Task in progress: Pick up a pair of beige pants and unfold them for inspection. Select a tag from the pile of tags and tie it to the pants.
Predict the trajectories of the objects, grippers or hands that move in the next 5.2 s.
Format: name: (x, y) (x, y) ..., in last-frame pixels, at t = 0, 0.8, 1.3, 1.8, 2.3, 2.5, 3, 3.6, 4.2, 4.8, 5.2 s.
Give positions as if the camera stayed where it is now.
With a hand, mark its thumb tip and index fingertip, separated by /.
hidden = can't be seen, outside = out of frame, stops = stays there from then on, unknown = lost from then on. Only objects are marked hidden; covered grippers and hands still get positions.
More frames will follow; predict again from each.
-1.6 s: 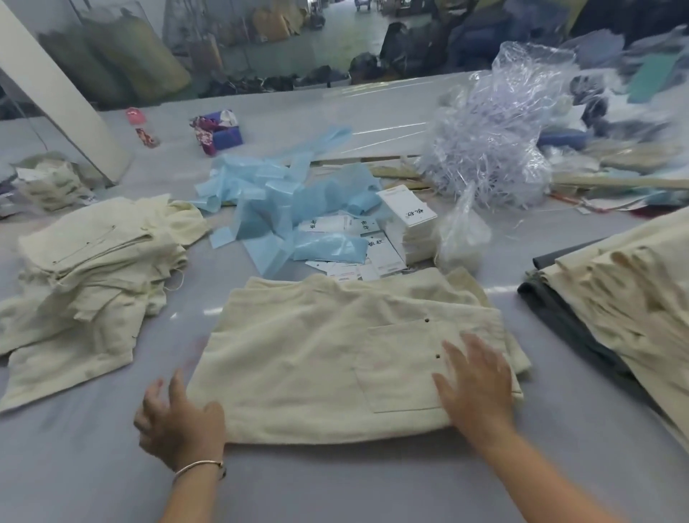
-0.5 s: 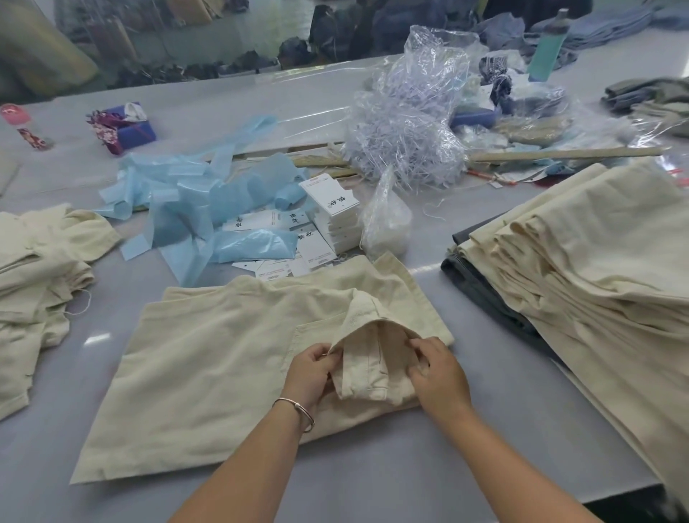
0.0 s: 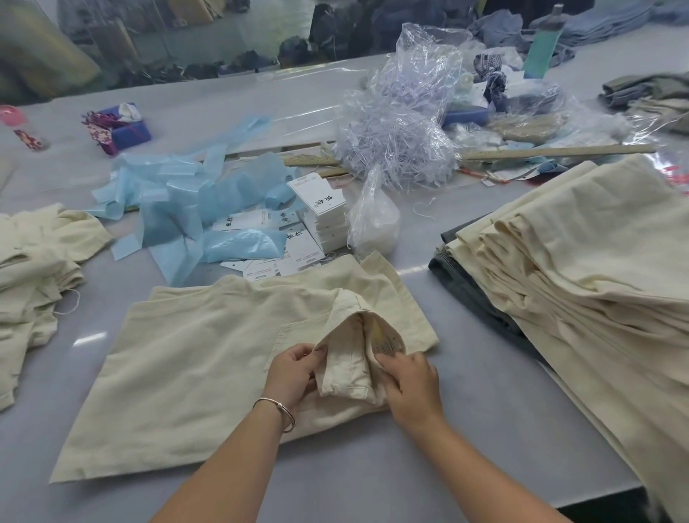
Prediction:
beige pants: (248, 372) (255, 367) (275, 357) stops
blue sticker backing strip: (210, 248) (210, 248) (210, 248) (203, 251) (187, 280) (194, 277) (183, 256) (169, 243) (181, 247) (188, 246) (192, 247)
left hand: (327, 347)/(328, 356) (302, 332)/(323, 345) (168, 275)/(154, 274) (184, 280)/(179, 277) (162, 315)/(180, 295) (153, 319)/(172, 296) (132, 288)/(125, 286) (162, 271)/(163, 262) (157, 273)/(186, 281) (168, 279)/(170, 292) (170, 278)/(179, 286)
right hand: (380, 369)/(370, 355) (390, 321)/(390, 323) (252, 298)/(244, 291) (228, 281)/(222, 264) (221, 277)/(214, 247) (247, 276)/(249, 241) (220, 261)/(222, 261) (173, 264)/(182, 244) (170, 281)/(171, 277) (179, 286)/(178, 276) (184, 282)/(182, 279)

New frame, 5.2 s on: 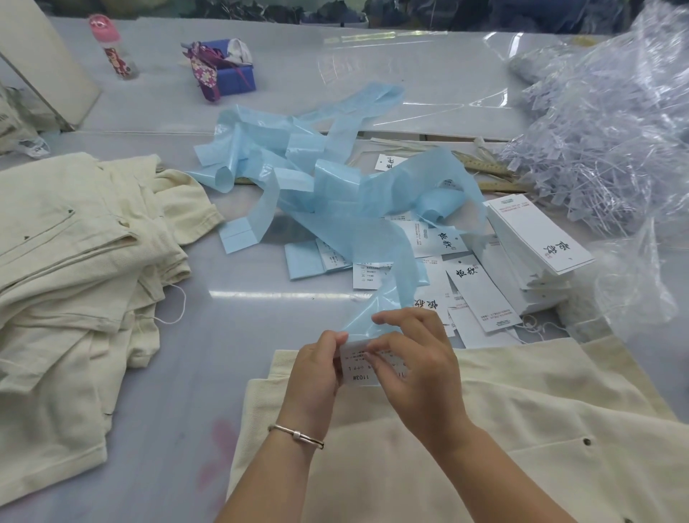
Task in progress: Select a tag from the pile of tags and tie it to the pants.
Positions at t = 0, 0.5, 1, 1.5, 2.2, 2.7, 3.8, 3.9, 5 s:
blue sticker backing strip: (388, 293) (392, 287) (381, 283) (385, 284) (313, 317) stops
small white size sticker: (368, 364) (367, 371) (371, 370) (381, 369) (422, 318) (381, 330) (348, 286) (369, 274) (687, 480)
white paper hang tag: (431, 302) (431, 302) (431, 302) (431, 302) (431, 302) (431, 302) (471, 301) (486, 320) outside
left hand: (345, 330)/(360, 349) (352, 338)/(358, 340) (356, 338)/(353, 343) (364, 337)/(368, 345) (285, 302)/(261, 292) (372, 339)/(375, 343) (392, 354)/(359, 297) (414, 358)/(377, 287) (663, 491)/outside
right hand: (372, 347)/(375, 344) (367, 347)/(374, 341) (372, 354)/(363, 335) (359, 358)/(365, 346) (458, 335)/(446, 319) (446, 338)/(448, 324) (487, 319)/(492, 298) (514, 332)/(511, 310) outside

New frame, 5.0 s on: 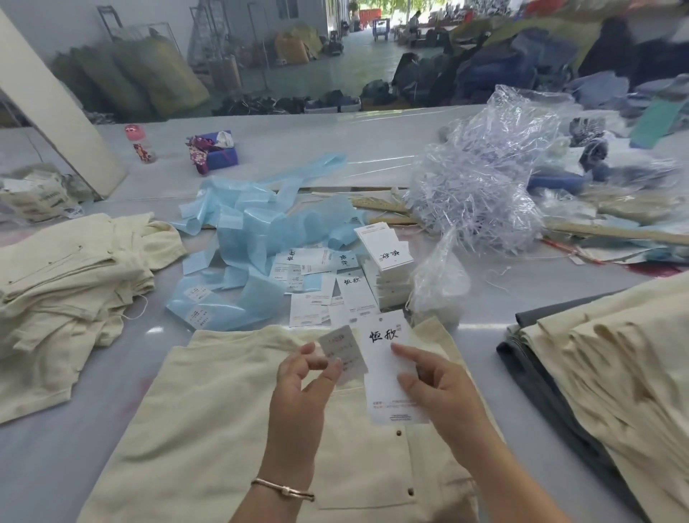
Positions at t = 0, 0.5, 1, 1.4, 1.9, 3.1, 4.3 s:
small white size sticker: (343, 354) (389, 388) (385, 397) (376, 408) (401, 401) (302, 384) (381, 432)
white paper hang tag: (390, 367) (399, 389) (397, 404) (387, 419) (409, 425) (294, 366) (388, 434)
thin white tag string: hidden hidden hidden hidden hidden (376, 318) (398, 401)
left hand: (337, 364)/(338, 370) (384, 391)/(379, 402) (391, 403)/(372, 412) (403, 409)/(352, 415) (403, 419)/(401, 410) (303, 359)/(307, 370) (386, 392)/(400, 408)
right hand: (400, 378)/(392, 345) (400, 425)/(395, 357) (399, 438)/(399, 364) (383, 450)/(390, 378) (400, 413)/(398, 376) (372, 316)/(380, 312) (399, 404)/(393, 406)

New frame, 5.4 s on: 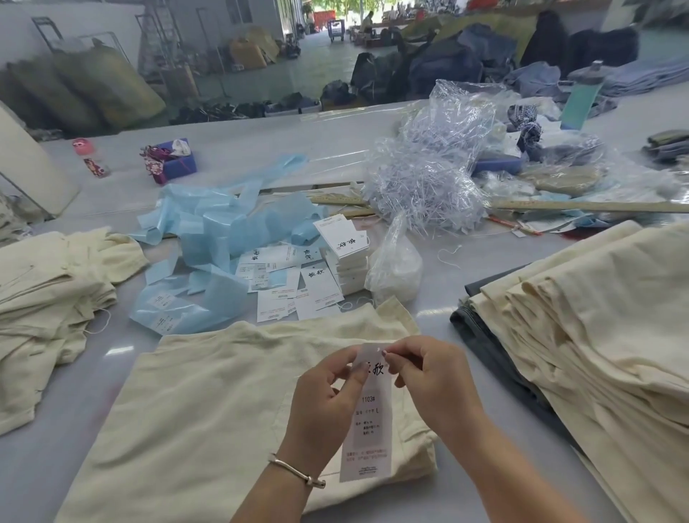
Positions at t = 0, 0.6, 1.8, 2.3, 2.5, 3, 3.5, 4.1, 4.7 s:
small white size sticker: (368, 417) (403, 433) (437, 446) hidden hidden hidden hidden hidden hidden
white paper hang tag: (367, 413) (403, 433) (437, 449) (479, 471) (497, 479) (519, 457) (519, 457) (519, 457) (499, 451)
thin white tag string: (382, 352) (400, 364) (449, 375) (462, 374) (464, 405) (438, 405) (431, 431) (427, 414) (440, 428)
left hand: (367, 362)/(381, 352) (394, 372)/(405, 358) (440, 373)/(442, 378) (454, 366)/(456, 373) (447, 370)/(450, 376) (427, 435)/(422, 415) (414, 421)/(418, 425) (412, 411)/(409, 414) (409, 385)/(411, 391)
right hand: (386, 355)/(381, 359) (404, 364)/(396, 370) (451, 377)/(444, 344) (458, 379)/(454, 368) (456, 377)/(454, 386) (433, 397)/(436, 399) (422, 446)/(424, 447) (412, 425)/(411, 415) (451, 438)/(454, 403)

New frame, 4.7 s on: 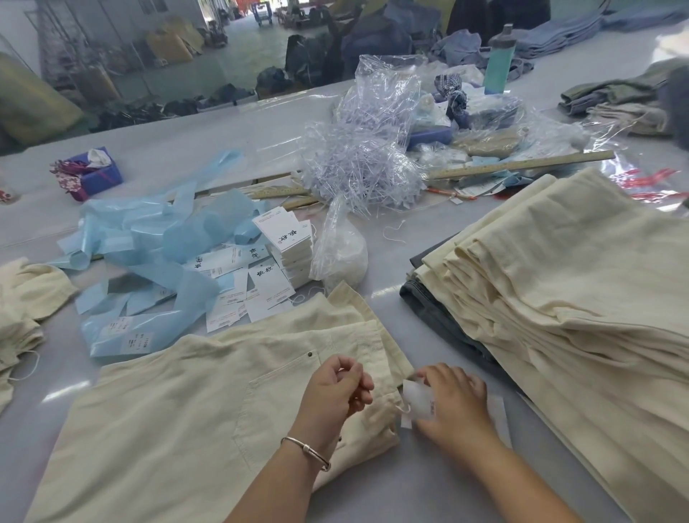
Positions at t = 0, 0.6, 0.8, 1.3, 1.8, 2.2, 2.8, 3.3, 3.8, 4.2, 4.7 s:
beige pants: (223, 416) (223, 416) (223, 416) (223, 416) (223, 416) (223, 416) (223, 416) (223, 416) (223, 416) (235, 426) (213, 452)
white paper hang tag: (452, 410) (455, 402) (458, 402) (424, 393) (418, 407) (416, 409) (416, 410) (414, 411) (467, 405) stops
thin white tag string: (393, 401) (396, 398) (397, 397) (401, 381) (404, 378) (404, 379) (399, 382) (388, 379) hidden hidden hidden
left hand: (360, 366)/(362, 371) (379, 382)/(382, 383) (382, 386)/(385, 391) (392, 378)/(397, 392) (404, 380)/(405, 385) (401, 382)/(403, 387) (392, 385)/(392, 392) (390, 382)/(378, 378) (243, 370)/(239, 375) (80, 483)/(38, 480) (58, 489)/(48, 484)
right hand: (408, 408)/(408, 374) (405, 421)/(398, 393) (402, 408)/(399, 398) (415, 380)/(418, 386) (407, 379)/(404, 384) (406, 380)/(404, 383) (400, 382)/(402, 388) (391, 377)/(392, 384) (287, 361)/(281, 333) (244, 374)/(229, 312) (244, 384)/(242, 376)

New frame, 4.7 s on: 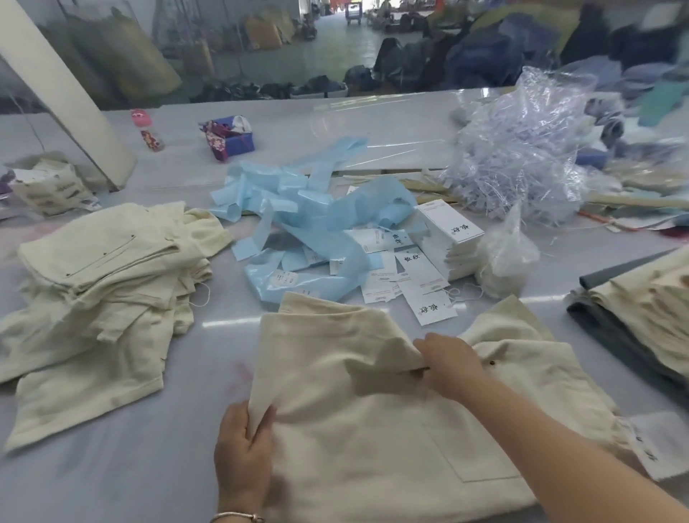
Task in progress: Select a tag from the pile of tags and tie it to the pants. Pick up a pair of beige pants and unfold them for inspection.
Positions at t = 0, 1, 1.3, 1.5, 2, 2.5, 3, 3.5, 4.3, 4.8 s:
beige pants: (415, 415) hidden outside outside outside outside hidden hidden hidden hidden
white paper hang tag: (657, 444) outside outside hidden hidden hidden hidden hidden hidden hidden

